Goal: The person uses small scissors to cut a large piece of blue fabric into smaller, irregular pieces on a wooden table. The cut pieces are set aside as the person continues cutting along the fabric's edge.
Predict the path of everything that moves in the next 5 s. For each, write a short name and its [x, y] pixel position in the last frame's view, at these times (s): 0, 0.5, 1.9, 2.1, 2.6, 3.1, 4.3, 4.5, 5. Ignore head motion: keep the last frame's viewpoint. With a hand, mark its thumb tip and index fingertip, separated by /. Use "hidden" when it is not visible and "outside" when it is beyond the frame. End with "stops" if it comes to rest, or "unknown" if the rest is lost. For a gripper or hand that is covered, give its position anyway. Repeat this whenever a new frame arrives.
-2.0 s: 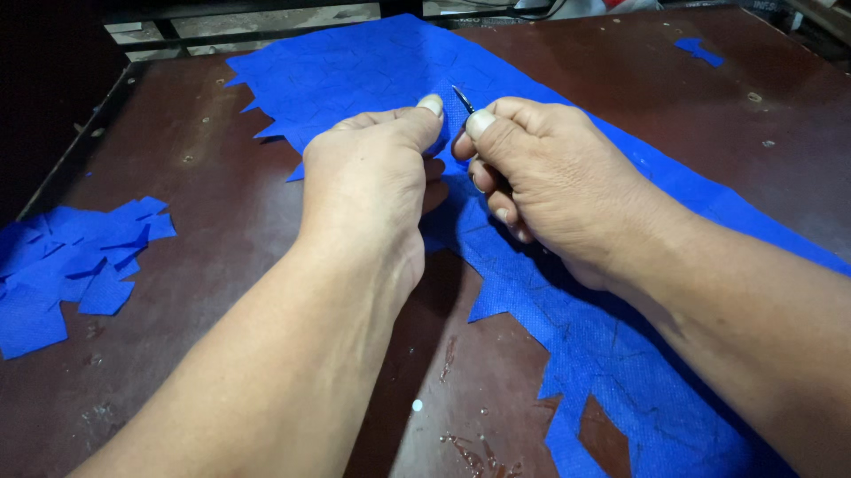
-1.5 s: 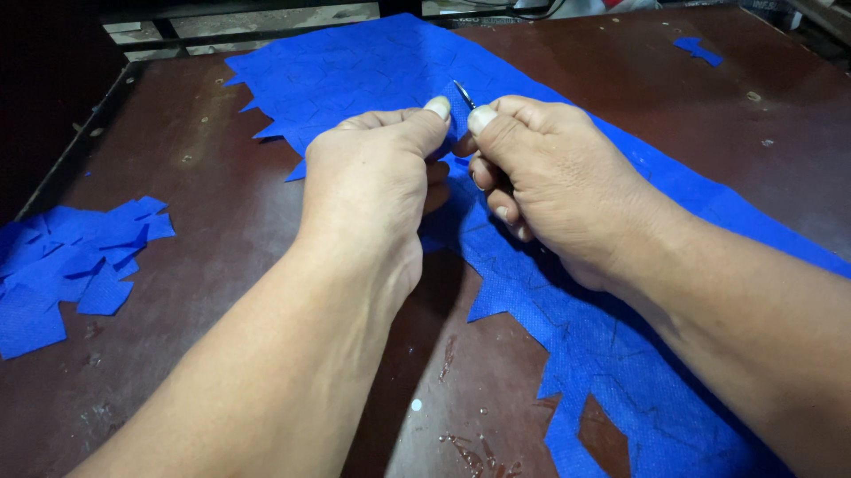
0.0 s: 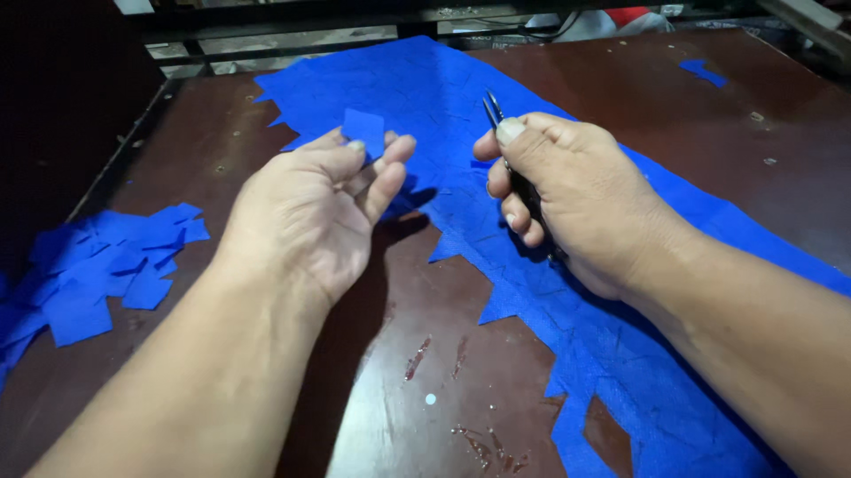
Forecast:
small black scissors: [520, 177] [504, 187] [527, 176] [479, 200] [528, 175] [540, 178] [527, 202] [579, 153] [540, 123]
large blue fabric sheet: [519, 239] [519, 239] [501, 238] [502, 228] [519, 225] [516, 199] [510, 189] [528, 189] [512, 143]
small blue fabric pentagon: [363, 133] [363, 170] [168, 226] stops
left hand: [362, 158]/[342, 135] [359, 184]/[351, 161] [387, 178]/[367, 180] [381, 173]/[350, 171] [385, 176]/[378, 171] [402, 174]/[399, 169] [411, 160]/[391, 157] [407, 176]/[391, 164] [448, 164]/[446, 168]
right hand: [501, 123]/[479, 154] [488, 144]/[466, 169] [505, 118]/[477, 151] [463, 152]/[436, 189] [527, 173]/[553, 193] [518, 130]/[493, 169] [504, 163]/[486, 190] [572, 162]/[602, 170] [547, 135]/[534, 117]

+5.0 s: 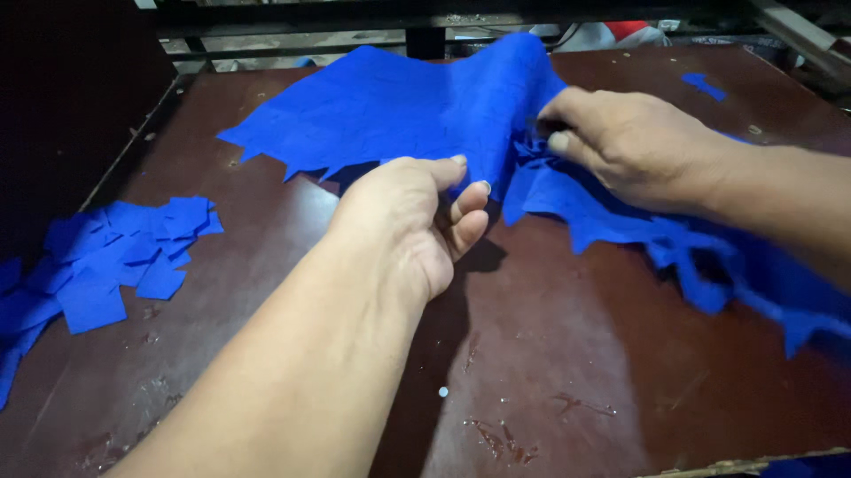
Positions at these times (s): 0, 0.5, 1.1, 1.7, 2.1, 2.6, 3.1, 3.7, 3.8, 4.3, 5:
small black scissors: [548, 129] [531, 260] [629, 166] [580, 132] [617, 113] [620, 261] [608, 258] [608, 257] [605, 256] [597, 255] [579, 246]
large blue fabric sheet: [525, 146] [558, 155] [564, 174] [559, 155] [578, 136] [570, 129] [550, 133] [543, 131] stops
left hand: [461, 165]/[458, 169] [458, 145]/[439, 162] [468, 160]/[457, 156] [508, 163]/[494, 158] [529, 185]/[548, 182] [534, 168]/[510, 174] [527, 160]/[512, 170] [505, 169]/[502, 169] [510, 168]/[502, 168] [498, 155]/[498, 168] [514, 168]/[513, 173]
right hand: [554, 141]/[542, 123] [509, 194]/[478, 231] [619, 175]/[646, 182] [585, 141]/[577, 137] [617, 122]/[609, 117] [603, 188]/[561, 232] [582, 190]/[553, 231] [584, 191]/[543, 229] [582, 189]/[538, 233] [567, 190]/[538, 232] [559, 190]/[540, 225]

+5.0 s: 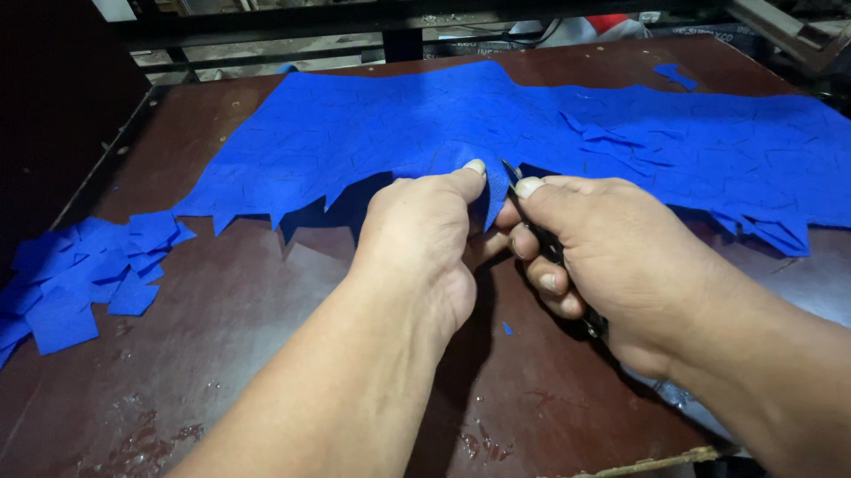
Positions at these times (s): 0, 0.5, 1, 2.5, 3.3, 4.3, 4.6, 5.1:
small black scissors: [547, 242] [545, 237] [542, 238] [537, 226] [535, 230] [578, 192] [583, 191] [581, 180]
large blue fabric sheet: [505, 129] [502, 126] [503, 128] [502, 126] [502, 129] [492, 131] [495, 129] [485, 125]
left hand: [482, 167]/[480, 172] [482, 165]/[473, 173] [484, 166]/[476, 173] [487, 166]/[465, 180] [491, 171]/[470, 180] [471, 153]/[471, 164] [456, 155]/[463, 150] [418, 137]/[448, 132]
right hand: [524, 186]/[508, 222] [520, 187]/[502, 217] [514, 189]/[500, 219] [513, 169]/[516, 209] [509, 174]/[515, 202] [531, 166]/[520, 218] [534, 161]/[527, 216] [522, 160]/[535, 214]

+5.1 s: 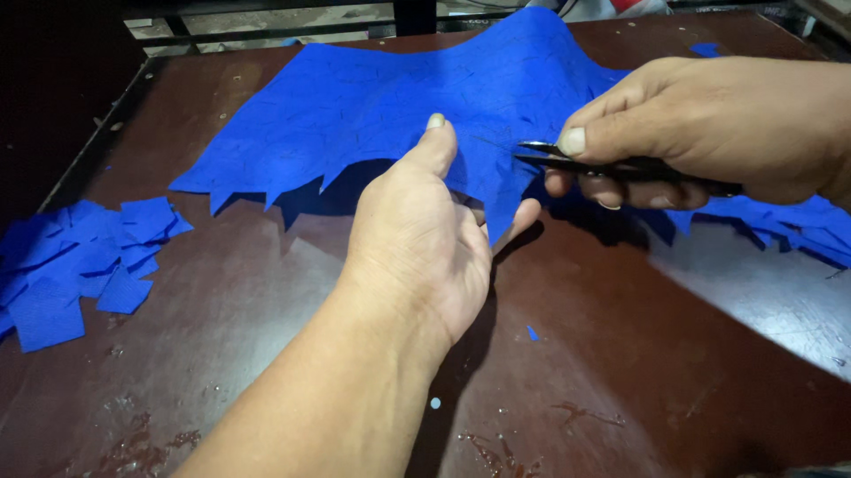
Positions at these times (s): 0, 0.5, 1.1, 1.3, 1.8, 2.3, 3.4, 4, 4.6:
small black scissors: [622, 169] [623, 166] [626, 176] [621, 177] [622, 161] [616, 152] [613, 141] [609, 146] [589, 145]
large blue fabric sheet: [519, 104] [518, 103] [520, 101] [522, 102] [506, 116] [499, 116] [495, 114] [497, 119] [498, 111]
left hand: [442, 116]/[475, 111] [445, 118]/[480, 112] [446, 123]/[475, 120] [443, 123]/[480, 115] [511, 171]/[522, 160] [530, 159]/[537, 157] [551, 159]/[529, 162] [552, 160]/[532, 163] [551, 166]/[539, 163]
right hand: [556, 144]/[567, 205] [560, 147]/[572, 206] [562, 149]/[568, 213] [559, 152]/[583, 210] [557, 137]/[568, 191] [550, 129]/[558, 188] [545, 127]/[570, 181] [543, 132]/[577, 181] [528, 133]/[590, 178]

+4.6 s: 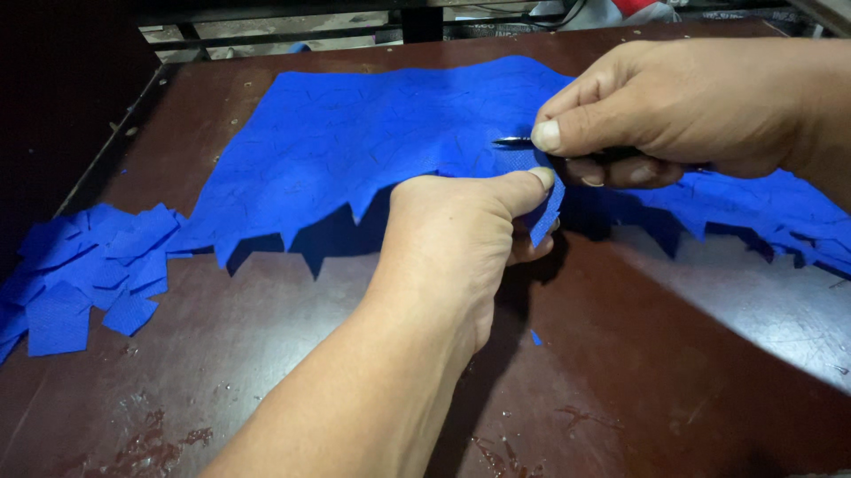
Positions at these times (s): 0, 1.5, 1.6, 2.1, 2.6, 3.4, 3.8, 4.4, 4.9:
small black scissors: [592, 153] [596, 158] [595, 160] [592, 165] [591, 170] [636, 209] [597, 173] [627, 168] [659, 156]
large blue fabric sheet: [503, 119] [502, 122] [501, 121] [502, 121] [507, 120] [572, 123] [577, 118] [564, 128] [571, 129]
left hand: [555, 173]/[543, 171] [512, 157]/[518, 157] [508, 154]/[517, 160] [516, 160]/[529, 172] [530, 169]/[541, 174] [531, 173]/[536, 170] [520, 138]/[529, 154] [481, 144]/[492, 147] [516, 157]/[516, 167]
right hand: [532, 141]/[593, 185] [529, 143]/[575, 183] [529, 142]/[580, 182] [536, 142]/[586, 195] [530, 150]/[580, 193] [555, 152]/[585, 206] [566, 217]/[557, 195] [581, 188]/[581, 167] [605, 170]/[615, 149]

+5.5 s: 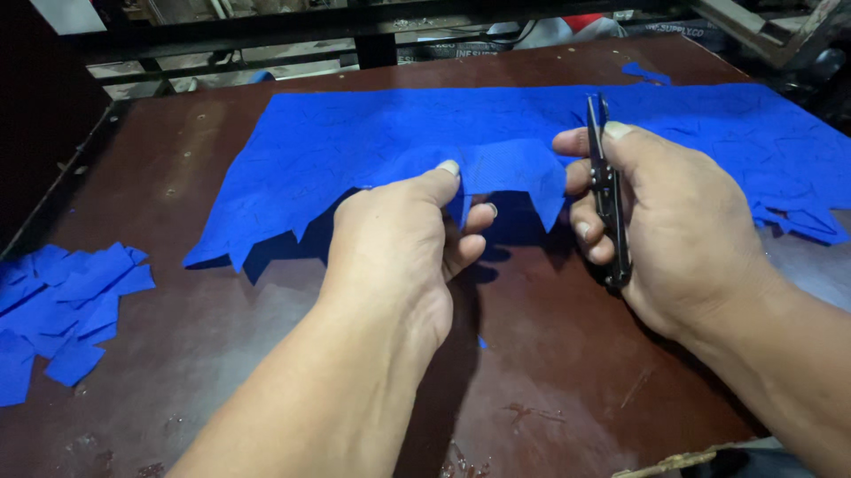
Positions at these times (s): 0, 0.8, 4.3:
small black scissors: [606, 193] [544, 258] [563, 238]
left hand: [453, 163]/[450, 174] [447, 141]/[456, 170] [497, 136]/[541, 196]
right hand: [602, 134]/[563, 143] [522, 193]/[487, 226] [551, 165]/[508, 189]

